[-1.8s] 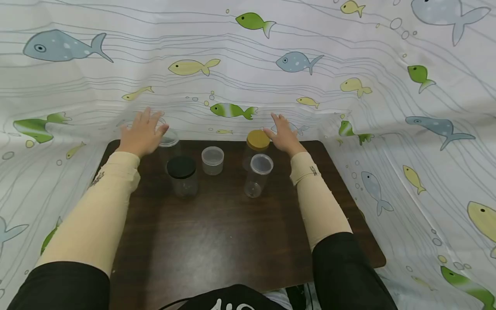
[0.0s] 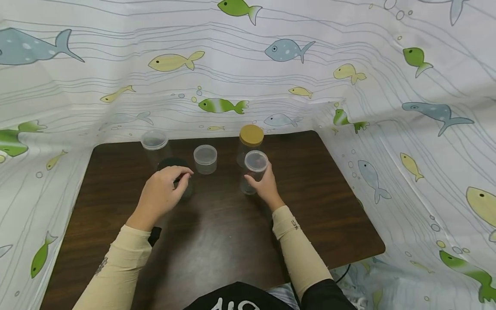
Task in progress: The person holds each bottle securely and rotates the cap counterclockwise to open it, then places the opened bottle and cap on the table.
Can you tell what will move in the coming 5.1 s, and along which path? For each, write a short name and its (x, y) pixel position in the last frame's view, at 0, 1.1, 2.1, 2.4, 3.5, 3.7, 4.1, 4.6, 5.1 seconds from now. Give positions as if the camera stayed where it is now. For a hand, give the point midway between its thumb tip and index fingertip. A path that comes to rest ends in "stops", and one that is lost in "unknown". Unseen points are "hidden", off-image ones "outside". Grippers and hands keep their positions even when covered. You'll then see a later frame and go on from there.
slim clear plastic jar: (252, 177) (231, 194) (223, 196) (224, 203) (225, 197) (228, 200) (228, 209) (227, 203) (227, 199)
translucent plastic lid: (257, 160) (228, 173) (212, 180) (212, 184) (214, 179) (217, 179) (215, 187) (213, 182) (214, 179)
left hand: (183, 175) (214, 173) (213, 177) (212, 183) (216, 177) (215, 178) (213, 185) (217, 182) (216, 178)
right hand: (250, 167) (222, 186) (212, 191) (213, 196) (216, 190) (217, 191) (215, 198) (214, 194) (214, 192)

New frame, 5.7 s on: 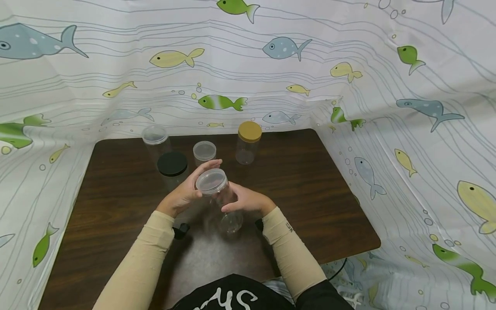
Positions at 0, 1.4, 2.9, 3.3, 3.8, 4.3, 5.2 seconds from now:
slim clear plastic jar: (223, 206) (220, 187) (223, 188) (224, 200) (222, 195) (222, 189) (221, 210)
translucent plastic lid: (212, 181) (208, 173) (213, 165) (211, 173) (208, 171) (208, 169) (201, 187)
left hand: (206, 176) (210, 169) (211, 163) (204, 167) (207, 166) (205, 167) (199, 185)
right hand: (211, 197) (212, 188) (215, 189) (214, 199) (213, 194) (215, 191) (210, 213)

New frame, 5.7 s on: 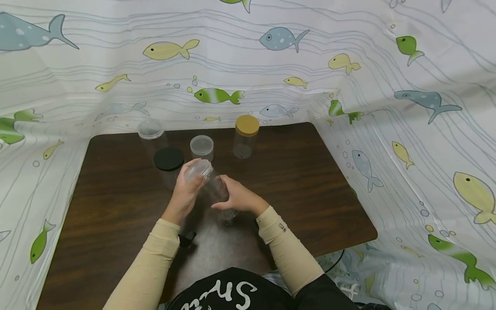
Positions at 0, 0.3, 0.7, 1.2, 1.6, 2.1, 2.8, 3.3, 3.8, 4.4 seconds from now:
slim clear plastic jar: (216, 192) (216, 187) (219, 191) (219, 207) (220, 199) (216, 184) (220, 209) (220, 200) (215, 185) (218, 198)
translucent plastic lid: (198, 171) (198, 169) (203, 168) (200, 180) (201, 174) (199, 169) (202, 184) (201, 178) (196, 170) (203, 169)
left hand: (197, 165) (197, 166) (195, 166) (199, 175) (200, 173) (198, 166) (202, 180) (201, 178) (197, 168) (197, 171)
right hand: (209, 194) (210, 190) (210, 191) (209, 210) (209, 198) (211, 188) (212, 211) (209, 202) (210, 191) (207, 200)

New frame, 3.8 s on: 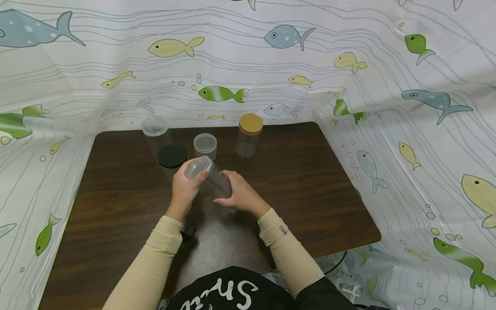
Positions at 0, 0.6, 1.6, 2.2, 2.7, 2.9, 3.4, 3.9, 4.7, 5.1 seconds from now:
slim clear plastic jar: (218, 183) (221, 196) (217, 193) (217, 193) (219, 191) (221, 189) (225, 186) (230, 184) (234, 178) (238, 175)
translucent plastic lid: (198, 168) (206, 166) (200, 170) (192, 166) (184, 163) (182, 165) (187, 167) (190, 168) (187, 169) (191, 172)
left hand: (200, 166) (200, 168) (202, 167) (189, 162) (178, 160) (175, 161) (179, 161) (184, 165) (188, 163) (192, 169)
right hand: (212, 189) (210, 198) (208, 194) (207, 196) (212, 194) (214, 191) (219, 187) (224, 184) (229, 179) (233, 175)

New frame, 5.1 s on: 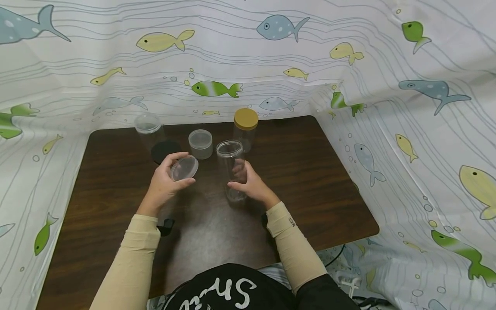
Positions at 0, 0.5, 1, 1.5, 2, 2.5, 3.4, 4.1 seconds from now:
slim clear plastic jar: (233, 171) (242, 165) (246, 163) (251, 162) stops
translucent plastic lid: (184, 169) (189, 179) (185, 187) (176, 190) (175, 189) (177, 190) (173, 195) (174, 195)
left hand: (185, 167) (189, 176) (182, 185) (175, 187) (174, 188) (175, 189) (163, 186) (160, 156)
right hand: (228, 172) (237, 168) (242, 166) (245, 164) stops

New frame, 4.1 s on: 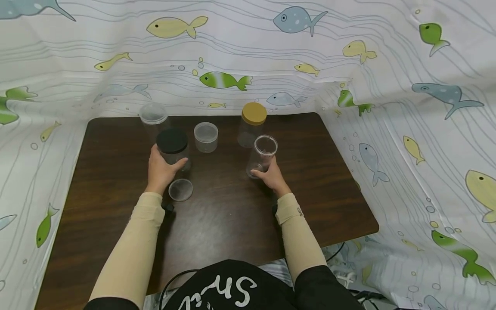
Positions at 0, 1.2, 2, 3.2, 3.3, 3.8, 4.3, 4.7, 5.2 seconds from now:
wide clear plastic jar: (177, 158) (178, 164) (201, 171) (207, 174) (206, 174) (205, 186) (208, 186) (207, 171) (205, 172)
black screw lid: (172, 141) (176, 144) (208, 154) (216, 153) (214, 153) (212, 158) (216, 155) (219, 149) (215, 150)
left hand: (166, 149) (168, 155) (196, 167) (201, 172) (200, 171) (202, 177) (199, 174) stops
right hand: (254, 161) (257, 188) (205, 154) (208, 151) (206, 150) (203, 156) (208, 152) (212, 147) (208, 148)

